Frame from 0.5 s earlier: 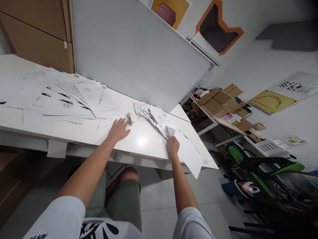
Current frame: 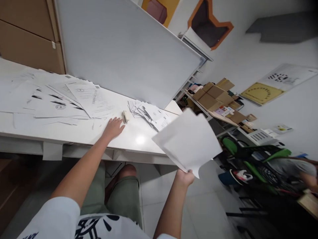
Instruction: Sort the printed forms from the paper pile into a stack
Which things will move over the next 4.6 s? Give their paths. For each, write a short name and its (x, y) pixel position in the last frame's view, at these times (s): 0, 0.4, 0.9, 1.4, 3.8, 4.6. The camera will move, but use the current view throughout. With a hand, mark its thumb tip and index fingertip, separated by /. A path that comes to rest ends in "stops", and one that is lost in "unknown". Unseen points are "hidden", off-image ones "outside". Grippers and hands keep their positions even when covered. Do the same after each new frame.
white sheets with mostly blank back: (188, 141) (186, 151) (163, 159) (160, 172) (169, 149) (157, 152)
left hand: (124, 126)/(123, 121) (122, 133)/(126, 130) (126, 167)/(126, 162) (129, 173)/(129, 170) (62, 152)/(49, 148) (60, 158)/(48, 148)
right hand: (193, 167)/(191, 163) (179, 173)/(182, 171) (174, 178)/(176, 177) (179, 185)/(178, 182) (164, 168)/(166, 166) (149, 164)/(146, 156)

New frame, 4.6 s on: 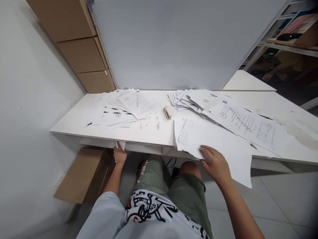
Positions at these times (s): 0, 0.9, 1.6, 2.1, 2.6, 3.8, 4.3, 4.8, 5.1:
white sheets with mostly blank back: (213, 146) (213, 145) (213, 144) (214, 143) (214, 142) (215, 142) (215, 142) (200, 146) (196, 156)
left hand: (124, 148)/(117, 142) (123, 156)/(116, 147) (126, 152)/(117, 147) (125, 144)/(118, 141) (123, 146)/(120, 141) (123, 150)/(120, 142) (125, 151)/(122, 142) (153, 165)/(154, 158) (166, 156)/(167, 152)
right hand: (204, 158)/(198, 149) (204, 157)/(200, 149) (205, 158)/(200, 149) (205, 158)/(200, 148) (204, 156)/(199, 147) (203, 155)/(199, 145) (204, 155)/(199, 145) (200, 161)/(190, 155) (193, 177)/(185, 168)

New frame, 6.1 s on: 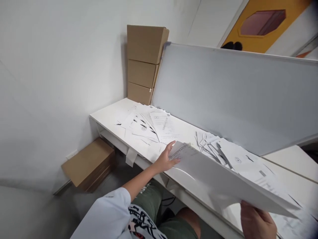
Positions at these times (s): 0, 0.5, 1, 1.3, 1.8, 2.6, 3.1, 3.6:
white sheets with mostly blank back: (226, 178) (209, 174) (217, 180) (219, 184) (219, 182) (213, 174) (221, 181) (223, 179)
left hand: (181, 160)/(176, 143) (175, 161)/(173, 160) (178, 150)/(174, 142) (186, 148)/(191, 140) (187, 148)/(191, 142) (189, 145)/(194, 139) (187, 145)/(193, 142) (186, 145)/(193, 142)
right hand: (239, 201)/(245, 201) (236, 204)/(237, 206) (246, 202)/(243, 199) (250, 206)/(247, 201) (260, 207)/(257, 201) (257, 200)/(254, 196) (263, 208)/(261, 205) (256, 204)/(255, 202)

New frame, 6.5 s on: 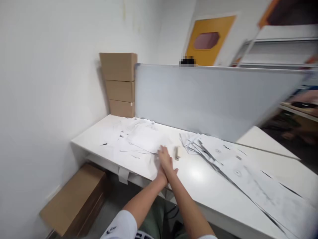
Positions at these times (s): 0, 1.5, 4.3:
printed form with round stamp: (261, 193) (276, 195) (197, 180)
right hand: (166, 163)/(167, 151) (230, 167)/(237, 166) (236, 192)/(234, 189)

